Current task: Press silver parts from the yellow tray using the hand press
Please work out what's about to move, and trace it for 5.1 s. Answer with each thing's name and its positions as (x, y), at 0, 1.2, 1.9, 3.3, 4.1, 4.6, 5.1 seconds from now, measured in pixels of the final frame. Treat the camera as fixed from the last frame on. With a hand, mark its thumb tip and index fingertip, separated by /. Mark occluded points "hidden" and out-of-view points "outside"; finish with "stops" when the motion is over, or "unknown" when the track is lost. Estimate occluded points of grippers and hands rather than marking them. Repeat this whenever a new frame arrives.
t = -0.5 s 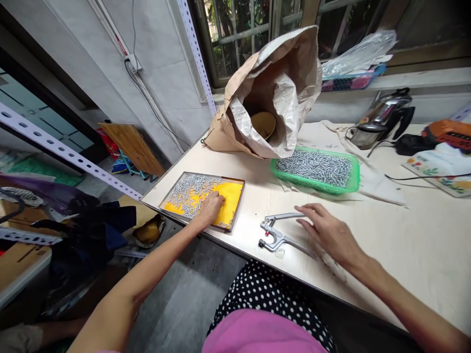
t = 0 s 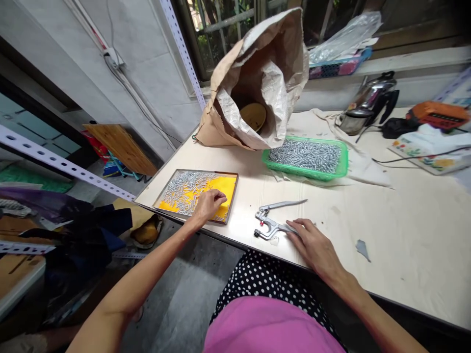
small silver metal part: (224, 199) (262, 221) (262, 225) (258, 227) (258, 230) stops
left hand: (223, 197)/(224, 198) (265, 221)/(259, 226) (267, 226)/(255, 231) (260, 228)/(256, 232) (260, 229)/(255, 233) (264, 232)/(257, 234) (261, 230)/(253, 237)
right hand: (290, 233)/(286, 224) (291, 229)/(291, 232) (290, 233)/(289, 222) (291, 236)/(292, 207) (294, 242)/(292, 211) (300, 214)/(298, 216) (291, 238)/(289, 214)

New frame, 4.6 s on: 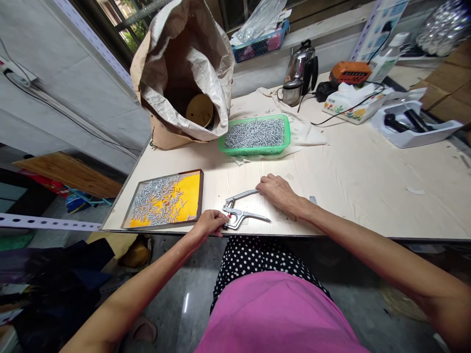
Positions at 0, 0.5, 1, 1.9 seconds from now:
silver hand press pliers: (240, 213) (239, 213) (251, 213) (261, 202)
left hand: (232, 218)/(227, 222) (230, 217)/(225, 225) (255, 218)/(256, 201) (260, 203)/(257, 202)
right hand: (260, 191)/(260, 193) (256, 215)/(250, 195) (256, 216)/(249, 192) (266, 203)/(268, 201)

